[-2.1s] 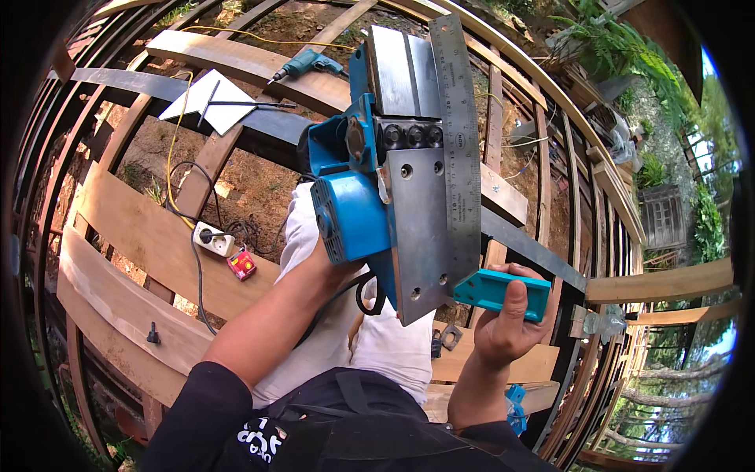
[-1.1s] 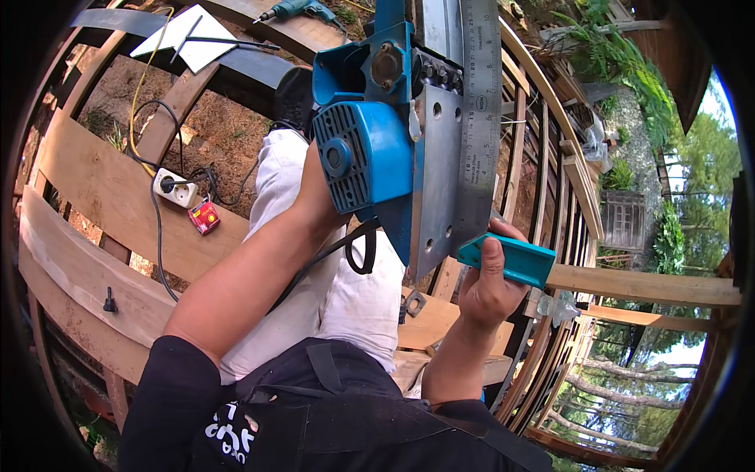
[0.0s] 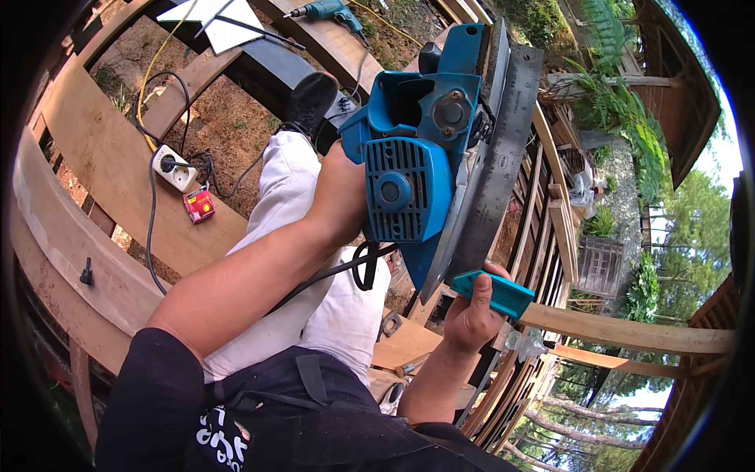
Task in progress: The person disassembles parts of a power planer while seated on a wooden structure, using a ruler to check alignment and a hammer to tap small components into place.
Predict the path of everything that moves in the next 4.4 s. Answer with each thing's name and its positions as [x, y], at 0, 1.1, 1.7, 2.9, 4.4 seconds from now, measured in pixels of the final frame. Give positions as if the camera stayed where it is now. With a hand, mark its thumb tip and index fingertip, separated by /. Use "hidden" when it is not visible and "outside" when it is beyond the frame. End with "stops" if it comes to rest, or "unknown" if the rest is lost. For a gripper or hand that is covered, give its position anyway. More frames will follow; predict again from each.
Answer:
blue power planer: [427, 159] [384, 174] [401, 209] [439, 211] [400, 224]
steel try square with teal handle: [498, 177] [397, 341] [409, 339] stops
left hand: [376, 143]/[397, 144] [350, 188]/[363, 186] [373, 218]/[383, 209] [425, 214]/[417, 180] [385, 206]/[390, 185]
right hand: [487, 279]/[492, 263] [386, 354]/[380, 350] [529, 279]/[528, 267] [550, 120]/[550, 141] [571, 160]/[572, 148]

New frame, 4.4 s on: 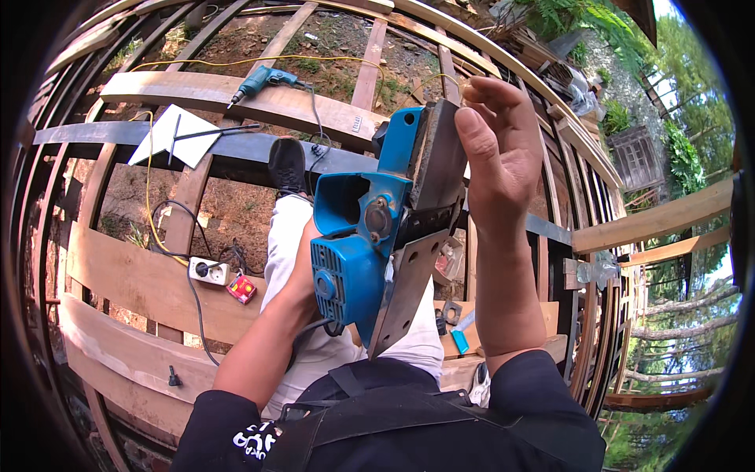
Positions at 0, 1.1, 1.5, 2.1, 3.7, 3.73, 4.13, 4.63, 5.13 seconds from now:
blue power planer: [380, 236] [383, 315] [354, 329] [329, 332] [307, 285] [307, 286] [313, 284] [310, 295] [304, 305]
steel try square with teal handle: [465, 323] [465, 323] [465, 323] [465, 323] [474, 314] [476, 313] [490, 306] [532, 202] [362, 233]
left hand: [359, 229]/[359, 210] [383, 335]/[349, 239] [346, 341]/[300, 244] [319, 337]/[274, 257] [249, 176]/[287, 161] [249, 179]/[287, 162] [237, 184]/[270, 164] [195, 238]/[213, 206] [182, 253]/[208, 233]
right hand: [463, 112]/[472, 95] [431, 274]/[372, 228] [385, 317]/[348, 259] [353, 316]/[329, 268] [462, 345]/[468, 337] [462, 344]/[468, 336] [507, 330]/[505, 326] [556, 264]/[546, 256] [468, 246]/[460, 224]

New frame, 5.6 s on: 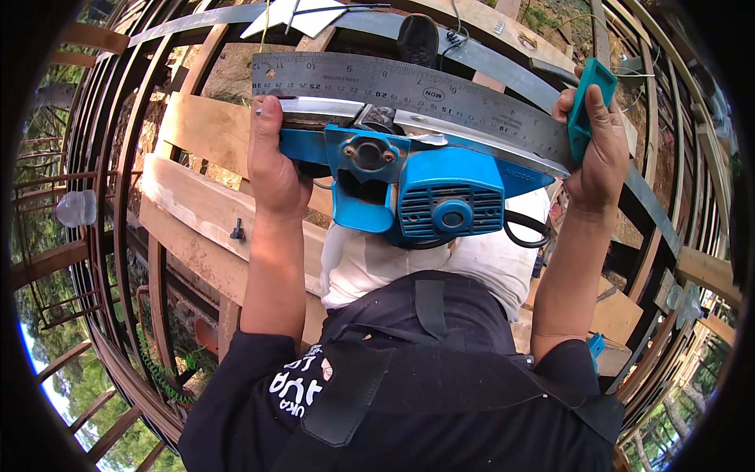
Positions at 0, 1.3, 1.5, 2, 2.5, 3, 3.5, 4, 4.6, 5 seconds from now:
left hand: [255, 101]/[294, 84] [265, 94]/[267, 86] [266, 89]/[277, 76] [260, 88]/[289, 61] [256, 89]/[291, 58] [249, 93]/[293, 65] [254, 97]/[294, 75] [268, 126]/[307, 105] [307, 150]/[318, 125] [310, 165]/[318, 129]
right hand: [598, 91]/[574, 71] [584, 123]/[569, 96] [583, 125]/[572, 99] [568, 101]/[558, 88] [557, 108]/[546, 90] [555, 109]/[543, 90] [557, 108]/[546, 90] [559, 106]/[550, 92] [570, 112]/[557, 91] [562, 114]/[551, 93]

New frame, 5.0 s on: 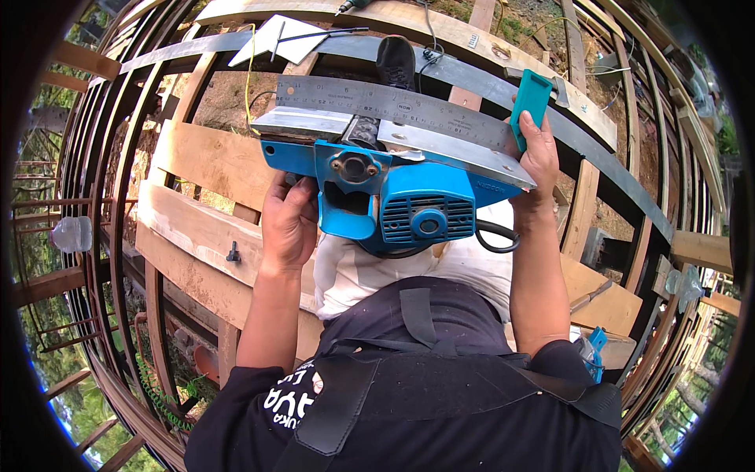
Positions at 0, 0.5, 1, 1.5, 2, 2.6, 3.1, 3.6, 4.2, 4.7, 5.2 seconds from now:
blue power planer: [389, 179] [379, 184] [378, 176] [373, 170] [382, 170] [380, 177] [381, 183] [388, 184] [399, 179] stops
steel try square with teal handle: [419, 109] [414, 111] [432, 66] [405, 92] [414, 87] [418, 99] [408, 112] stops
left hand: [297, 182]/[304, 150] [294, 181]/[304, 154] [297, 171]/[305, 151] [286, 169]/[309, 147] [276, 159]/[308, 132] [282, 166]/[308, 144] [278, 176]/[312, 148] [274, 173]/[306, 146] [276, 170]/[309, 141] [275, 178]/[308, 146] [275, 178]/[313, 147]
right hand: [528, 112]/[516, 95] [525, 111]/[517, 96] [556, 114]/[541, 95] [545, 119]/[531, 107] [532, 126]/[528, 110] [537, 114]/[524, 104] [529, 108]/[519, 97] [527, 113]/[519, 101] [525, 115]/[514, 104] stops

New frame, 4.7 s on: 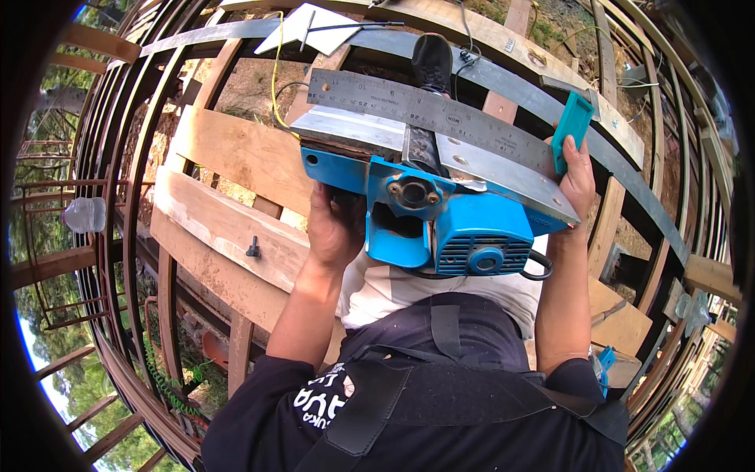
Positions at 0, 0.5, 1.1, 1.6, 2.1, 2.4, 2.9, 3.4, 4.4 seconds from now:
steel try square with teal handle: [454, 118] [453, 116] [462, 119] [462, 128] [487, 111] [476, 119] [471, 119] [469, 124] [467, 116]
left hand: [310, 180]/[346, 147] [311, 181]/[352, 149] [309, 173]/[345, 147] [311, 170]/[346, 142] [325, 158]/[367, 153] [325, 165]/[363, 161] [316, 170]/[351, 140] [312, 167]/[353, 145] [298, 165]/[334, 140]
right hand: [570, 139]/[558, 125] [569, 139]/[557, 122] [615, 167]/[599, 134] [603, 166]/[589, 139] [609, 171]/[594, 144] [608, 173]/[595, 144] [587, 146]/[579, 134] [580, 145]/[571, 132] [582, 152]/[574, 131]

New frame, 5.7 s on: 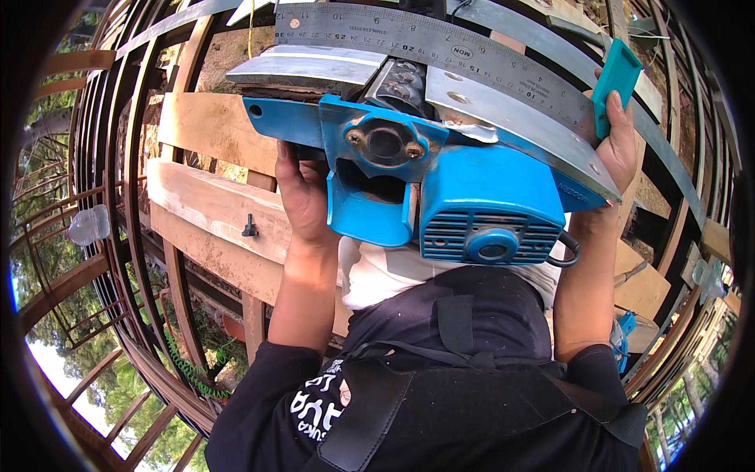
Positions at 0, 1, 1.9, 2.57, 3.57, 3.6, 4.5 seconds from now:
blue power planer: [427, 159] [421, 161] [433, 151] [457, 130] [445, 140] stops
steel try square with teal handle: [462, 50] [461, 56] [464, 59] [481, 47] [471, 58] stops
left hand: [272, 139]/[310, 101] [262, 145]/[305, 105] [284, 152]/[320, 103] [337, 139]/[338, 105] [316, 153]/[336, 100] [319, 151]/[337, 101] [325, 145]/[334, 108]
right hand: [616, 98]/[596, 75] [613, 96]/[594, 68] [610, 101]/[595, 77] [616, 98]/[599, 77] [649, 134]/[628, 97] [649, 135]/[627, 97] [646, 134]/[632, 101]

